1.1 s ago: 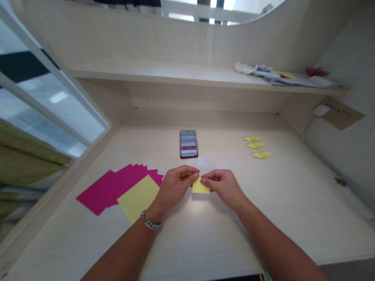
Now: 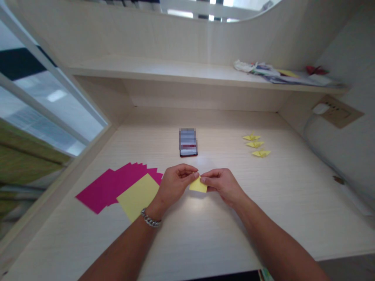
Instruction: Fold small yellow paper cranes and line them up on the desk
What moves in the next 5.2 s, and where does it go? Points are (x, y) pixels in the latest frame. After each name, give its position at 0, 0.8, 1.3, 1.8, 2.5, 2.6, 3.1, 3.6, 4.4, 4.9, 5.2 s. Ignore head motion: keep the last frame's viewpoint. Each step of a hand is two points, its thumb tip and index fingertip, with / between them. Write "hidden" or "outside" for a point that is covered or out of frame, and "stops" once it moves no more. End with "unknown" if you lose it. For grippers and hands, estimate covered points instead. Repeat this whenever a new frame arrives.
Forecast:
small folded yellow origami paper: (199, 185) (197, 186) (199, 184) (198, 185) (196, 184) (196, 183) (199, 187) (195, 176) (212, 171) (197, 175) (200, 177)
left hand: (199, 175)/(198, 172) (199, 175)/(198, 173) (196, 169)/(198, 164) (197, 171)/(198, 166) (197, 175)/(191, 169) (195, 173)/(189, 167) (201, 177)/(194, 170) (190, 166)/(180, 161) (196, 173)/(198, 174) (201, 174)/(200, 174) (203, 177)/(202, 175)
right hand: (201, 180)/(200, 178) (199, 180)/(199, 180) (201, 179)/(201, 181) (201, 180)/(200, 182) (201, 181)/(201, 185) (203, 180)/(202, 185) (203, 180)/(202, 185) (209, 171)/(207, 173) (217, 165)/(217, 169) (204, 174)/(203, 172) (206, 175)/(207, 175)

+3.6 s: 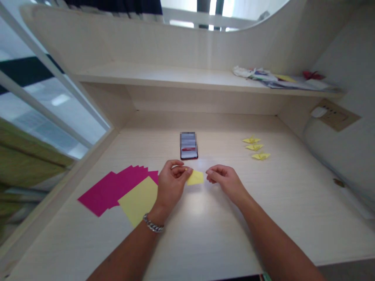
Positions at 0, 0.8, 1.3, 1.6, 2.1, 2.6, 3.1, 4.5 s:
small folded yellow origami paper: (196, 178) (212, 173) (198, 177) (200, 179) (200, 187) stops
left hand: (190, 169)/(181, 164) (196, 175)/(198, 176) (202, 177)/(201, 176) (203, 179)/(202, 177) (202, 183)/(202, 181) (202, 183)/(201, 184) (202, 184)/(202, 185) (203, 179)/(204, 180)
right hand: (209, 173)/(207, 175) (218, 167)/(217, 171) (204, 176)/(203, 174) (207, 177)/(207, 177) (207, 182)/(205, 179) (208, 180)/(208, 175) (210, 180)/(209, 175) (205, 180)/(204, 184)

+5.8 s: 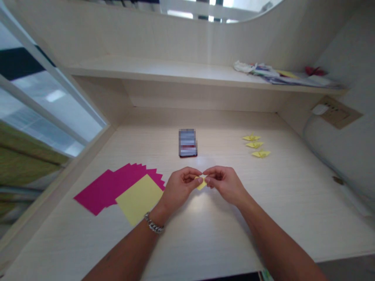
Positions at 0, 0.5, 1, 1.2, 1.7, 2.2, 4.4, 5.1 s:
small folded yellow origami paper: (201, 183) (200, 184) (200, 183) (200, 183) (199, 185) (200, 181) (193, 172) (202, 174)
left hand: (203, 180)/(202, 176) (203, 180)/(202, 183) (202, 178)/(202, 181) (202, 178)/(202, 181) (202, 182)/(205, 185) (200, 176)/(200, 179) (195, 171)/(195, 172) (202, 177)/(202, 174)
right hand: (205, 180)/(203, 175) (206, 179)/(205, 175) (207, 176)/(206, 182) (208, 176)/(207, 184) (206, 184)/(203, 187) (208, 174)/(207, 176) unknown

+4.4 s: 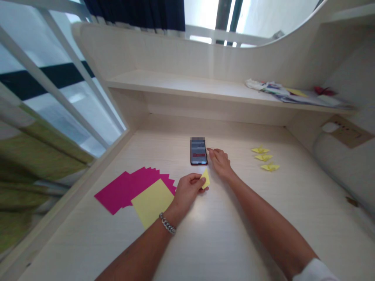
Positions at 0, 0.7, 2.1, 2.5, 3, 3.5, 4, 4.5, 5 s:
small folded yellow origami paper: (205, 180) (214, 183) (213, 180) (213, 182) (213, 180) (210, 178) (211, 181) (213, 186) (216, 180)
left hand: (208, 179)/(206, 180) (215, 185)/(214, 182) (213, 180)/(213, 184) (214, 182)/(214, 183) (211, 178)/(213, 181) (208, 176)/(212, 178) (210, 183)/(213, 181) (209, 193)/(217, 185) (215, 187)/(212, 172)

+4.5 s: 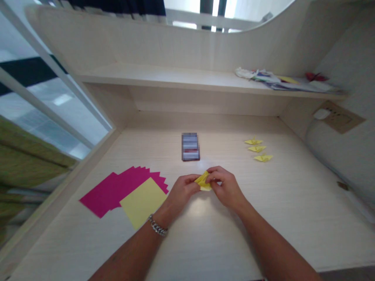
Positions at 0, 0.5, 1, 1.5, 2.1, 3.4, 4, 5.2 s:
small folded yellow origami paper: (204, 181) (208, 174) (205, 175) (203, 182) (201, 182) (195, 181) (196, 183) (200, 183)
left hand: (201, 189)/(209, 180) (206, 182)/(203, 167) (204, 180)/(205, 169) (204, 178)/(204, 175) (202, 175)/(204, 169) (201, 176)/(201, 170) (201, 176)/(202, 171) (205, 181)/(206, 172)
right hand: (211, 181)/(205, 182) (207, 174)/(204, 177) (213, 169)/(202, 172) (207, 177)/(210, 172) (206, 178)/(204, 172) (204, 176)/(202, 177) (205, 182)/(201, 181) (207, 181)/(201, 178)

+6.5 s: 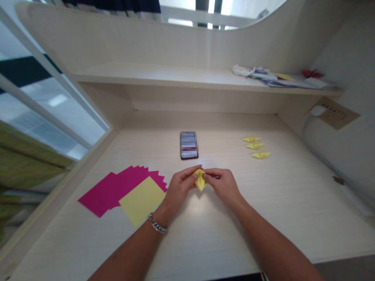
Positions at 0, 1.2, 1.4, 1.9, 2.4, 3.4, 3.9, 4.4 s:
small folded yellow origami paper: (200, 180) (205, 176) (205, 177) (202, 179) (204, 177) (207, 173) (204, 176) (202, 178)
right hand: (204, 176)/(200, 171) (208, 171)/(205, 167) (208, 172)/(205, 167) (206, 173)/(202, 170) (206, 173)/(202, 173) (208, 169)/(205, 170) (206, 172)/(202, 172) (206, 173)/(201, 170)

